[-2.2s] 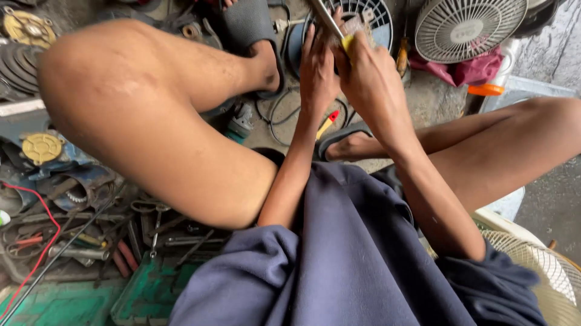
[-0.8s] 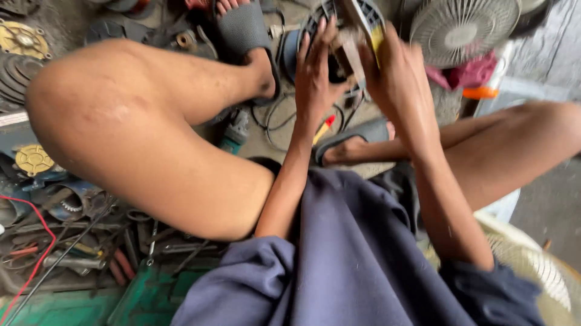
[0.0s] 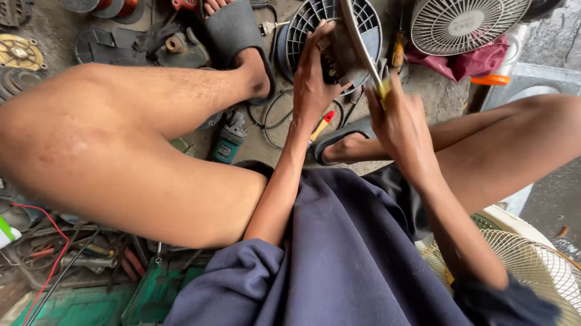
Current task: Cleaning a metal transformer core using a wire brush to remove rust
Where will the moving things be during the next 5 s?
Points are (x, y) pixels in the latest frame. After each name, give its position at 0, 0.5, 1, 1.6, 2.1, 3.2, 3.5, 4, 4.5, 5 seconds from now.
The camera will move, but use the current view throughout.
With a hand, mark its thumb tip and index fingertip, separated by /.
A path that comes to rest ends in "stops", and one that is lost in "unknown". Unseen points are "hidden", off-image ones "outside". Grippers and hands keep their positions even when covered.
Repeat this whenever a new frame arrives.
wire brush with yellow handle: (375, 76) (363, 43) (369, 38) (376, 105) (390, 119) (360, 58) (374, 99) (370, 65) (374, 49) (383, 90)
left hand: (358, 73)/(331, 27) (357, 72)/(334, 23) (352, 75)/(333, 24) (351, 75)/(334, 29) (347, 74)/(323, 31) (347, 74)/(330, 25) stops
right hand: (366, 92)/(383, 88) (357, 57)/(370, 55) (363, 54)/(384, 64) (371, 127)/(385, 125) (390, 139)/(402, 143) (353, 72)/(375, 52) (368, 122)/(384, 115) (359, 82)/(374, 69) (366, 60)/(382, 64) (382, 106)/(400, 111)

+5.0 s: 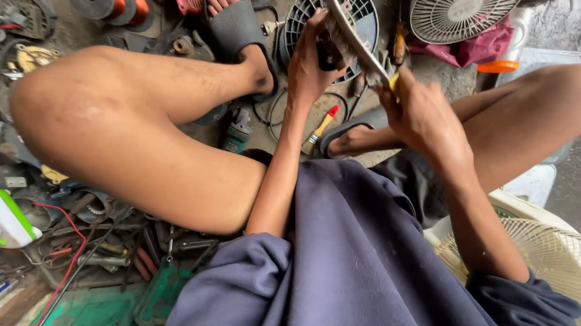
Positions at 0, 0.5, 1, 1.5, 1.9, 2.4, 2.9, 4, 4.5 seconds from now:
rusty metal transformer core: (336, 43) (339, 42) (335, 42) (331, 39) (331, 41) (330, 42) (346, 43) (343, 33) (344, 36)
wire brush with yellow handle: (382, 74) (361, 66) (358, 34) (379, 43) (367, 43) (384, 69) (410, 27) outside outside
left hand: (350, 61)/(324, 13) (350, 64)/(330, 12) (347, 53)/(330, 21) (345, 60)/(320, 10) (344, 63)/(322, 14) (341, 66)/(317, 18) (360, 77)/(306, 36) (348, 63)/(344, 52) (349, 63)/(342, 57)
right hand: (382, 90)/(400, 94) (356, 82)/(373, 85) (351, 48)/(365, 45) (375, 61)/(388, 42) (362, 57)/(377, 63) (376, 80)/(384, 95) (383, 53)/(399, 47) (363, 38)/(379, 34) (360, 38)/(374, 33)

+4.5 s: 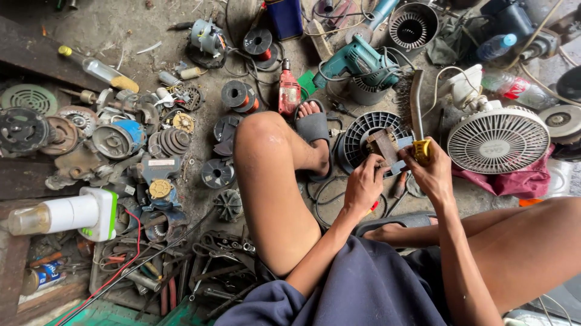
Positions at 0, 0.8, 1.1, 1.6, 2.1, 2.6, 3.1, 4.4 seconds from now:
rusty metal transformer core: (386, 150) (391, 160) (389, 157) (386, 154) (388, 152) (403, 164) stops
wire brush with yellow handle: (418, 129) (410, 121) (443, 150) (408, 149) (430, 175) (433, 176) (449, 170) (495, 184)
left hand: (387, 168)/(383, 164) (388, 150)/(379, 151) (409, 175)/(378, 136) (400, 170)/(383, 139) (398, 167)/(379, 138) (328, 243)/(324, 222) (304, 223)/(310, 195) (455, 237)/(424, 236)
right hand: (398, 154)/(409, 153) (395, 140)/(411, 138) (425, 164)/(438, 165) (403, 156)/(417, 171) (426, 185)/(441, 201) (430, 182)/(437, 199) (448, 179)/(466, 198) (493, 195)/(494, 213)

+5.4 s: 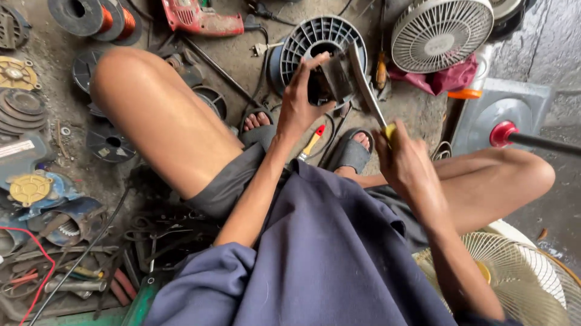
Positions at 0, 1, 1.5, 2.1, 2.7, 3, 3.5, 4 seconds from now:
wire brush with yellow handle: (379, 116) (404, 111) (374, 115) (366, 69) (371, 92) (363, 49) (362, 73) (368, 44)
left hand: (334, 104)/(325, 58) (333, 92)/(324, 57) (340, 91)/(323, 53) (337, 87)/(318, 50) (346, 95)/(317, 63) (347, 88)/(320, 61) (351, 83)/(320, 62) (352, 87)/(323, 67)
right hand: (373, 139)/(384, 138) (401, 125)/(399, 145) (369, 128)/(371, 144) (361, 78)/(366, 105) (367, 107)/(379, 113) (358, 59)/(358, 78) (353, 87)/(365, 96) (362, 55)/(371, 74)

